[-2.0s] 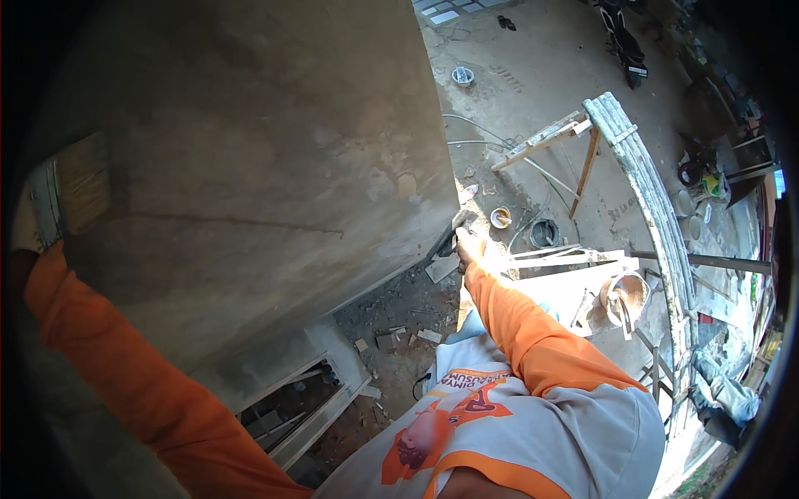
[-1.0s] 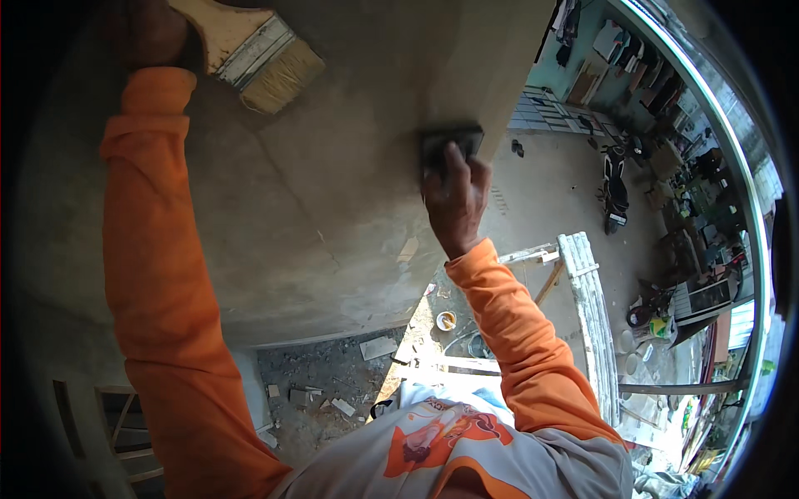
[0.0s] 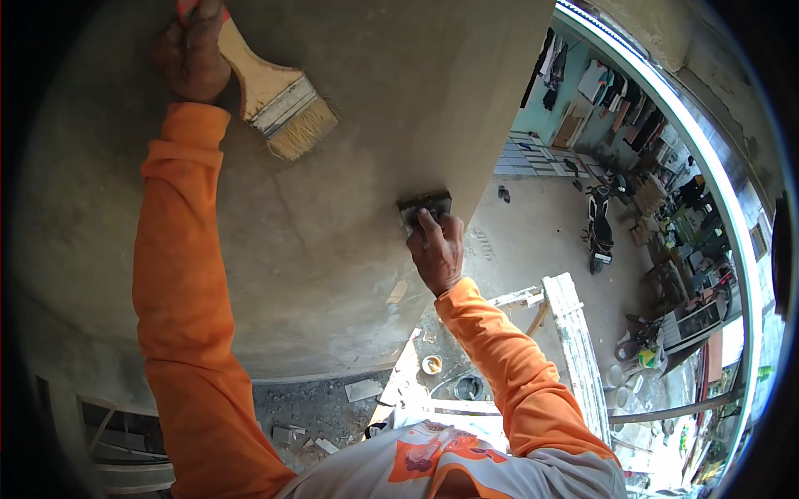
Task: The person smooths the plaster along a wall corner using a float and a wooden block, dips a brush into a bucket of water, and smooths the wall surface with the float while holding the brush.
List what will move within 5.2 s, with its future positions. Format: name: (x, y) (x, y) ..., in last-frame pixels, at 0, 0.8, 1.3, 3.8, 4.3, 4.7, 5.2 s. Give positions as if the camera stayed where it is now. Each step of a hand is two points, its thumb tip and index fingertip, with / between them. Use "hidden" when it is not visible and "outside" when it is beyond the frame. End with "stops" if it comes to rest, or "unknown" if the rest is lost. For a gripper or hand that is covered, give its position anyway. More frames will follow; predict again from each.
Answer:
wide wooden paintbrush with red tip: (271, 92) (256, 96) (248, 105) hidden hidden hidden (388, 271)
black rectangular plastering float: (426, 212) (422, 168) (428, 37) (406, 273) (403, 283) (386, 271) (392, 310)
left hand: (196, 18)/(189, 15) (202, 16)/(205, 15) (190, 20)/(196, 36) unknown
right hand: (416, 213)/(420, 190) (423, 138)/(426, 106) (422, 61)/(425, 23) (401, 273)/(407, 258) (397, 285)/(394, 277) (389, 283)/(383, 277) (397, 320)/(389, 313)

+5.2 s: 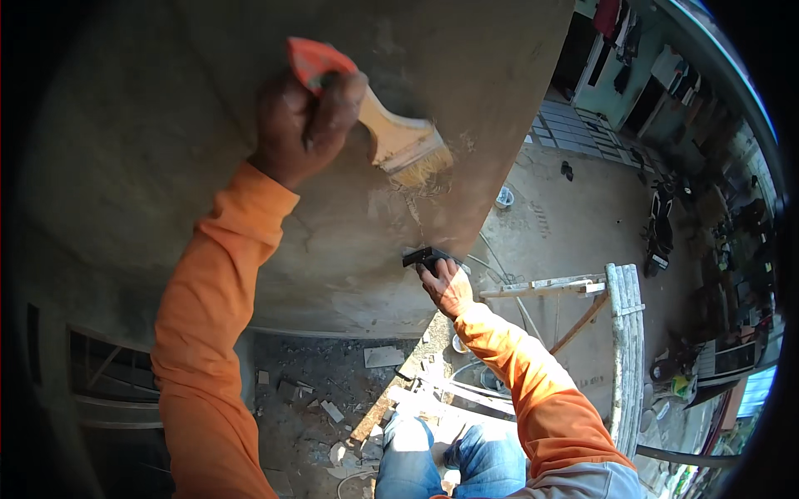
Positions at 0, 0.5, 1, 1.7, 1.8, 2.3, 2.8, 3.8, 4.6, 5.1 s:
wide wooden paintbrush with red tip: (395, 135) (243, 188) (283, 196) (254, 193) (248, 199) (274, 190) (283, 184) (259, 191) (323, 285) (352, 320)
black rectangular plastering float: (426, 259) (487, 50) (445, 160) (410, 248) (368, 198) (426, 187) (481, 114) (393, 188) (417, 309) (434, 299)
left hand: (327, 65)/(320, 80) (153, 154)/(174, 154) (191, 181)/(215, 179) (170, 201)/(189, 193) (167, 200)/(187, 191) (188, 195)/(205, 185) (189, 187)/(210, 176) (179, 173)/(202, 165) (255, 268)/(280, 266) (298, 309)/(311, 312)
right hand: (431, 277)/(421, 264) (456, 37)/(450, 16) (426, 77)/(407, 36) (393, 253)/(376, 247) (388, 211)/(368, 202) (425, 183)/(423, 167) (459, 126)/(464, 104) (404, 211)/(390, 197) (429, 302)/(427, 280) (448, 301)/(459, 279)

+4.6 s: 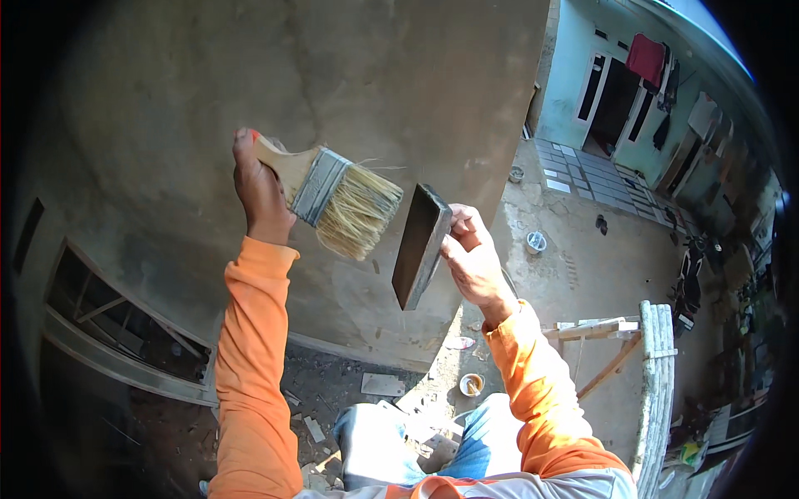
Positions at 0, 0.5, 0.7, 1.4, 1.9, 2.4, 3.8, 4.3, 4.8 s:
wide wooden paintbrush with red tip: (303, 178) (337, 272) (337, 278) (367, 288) (367, 302) (388, 325) (339, 74) (347, 78) (338, 84)
black rectangular plastering float: (421, 247) (446, 232) (456, 252) (426, 312) (427, 324) (444, 323) (479, 17) (499, 6) (489, 57)
left hand: (234, 123)/(261, 134) (274, 235)/(289, 248) (274, 239)/(292, 254) (311, 246)/(324, 260) (310, 263)/(323, 274) (347, 303)/(355, 317) outside/(313, 1) (298, 5)/(304, 14) (301, 6)/(304, 15)
right hand: (439, 236)/(440, 208) (466, 235)/(483, 206) (472, 249)/(484, 226) (437, 323)/(436, 301) (440, 337)/(432, 318) (470, 329)/(468, 303) outside (479, 10)/outside (486, 57)/(494, 30)

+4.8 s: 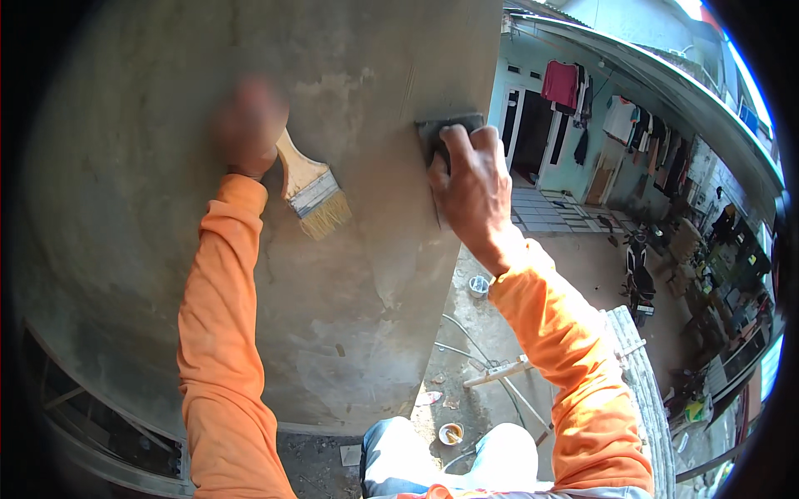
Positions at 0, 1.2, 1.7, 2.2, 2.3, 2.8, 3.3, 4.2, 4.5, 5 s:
wide wooden paintbrush with red tip: (305, 180) (325, 171) (303, 177) (301, 165) (282, 166) (272, 164) (287, 179) (294, 183) (300, 180) (278, 176)
black rectangular plastering float: (447, 143) hidden (443, 217) (419, 288) (415, 299) (398, 344) (428, 262) (422, 284) (383, 181) (437, 224)
left hand: (268, 92)/(269, 102) (284, 87)/(286, 96) (271, 85)/(276, 94) (262, 77)/(270, 75) (252, 81)/(253, 77) (237, 77)/(235, 78) (254, 92)/(266, 89) (265, 96)/(267, 96) (273, 92)/(276, 97) (254, 94)/(257, 87)

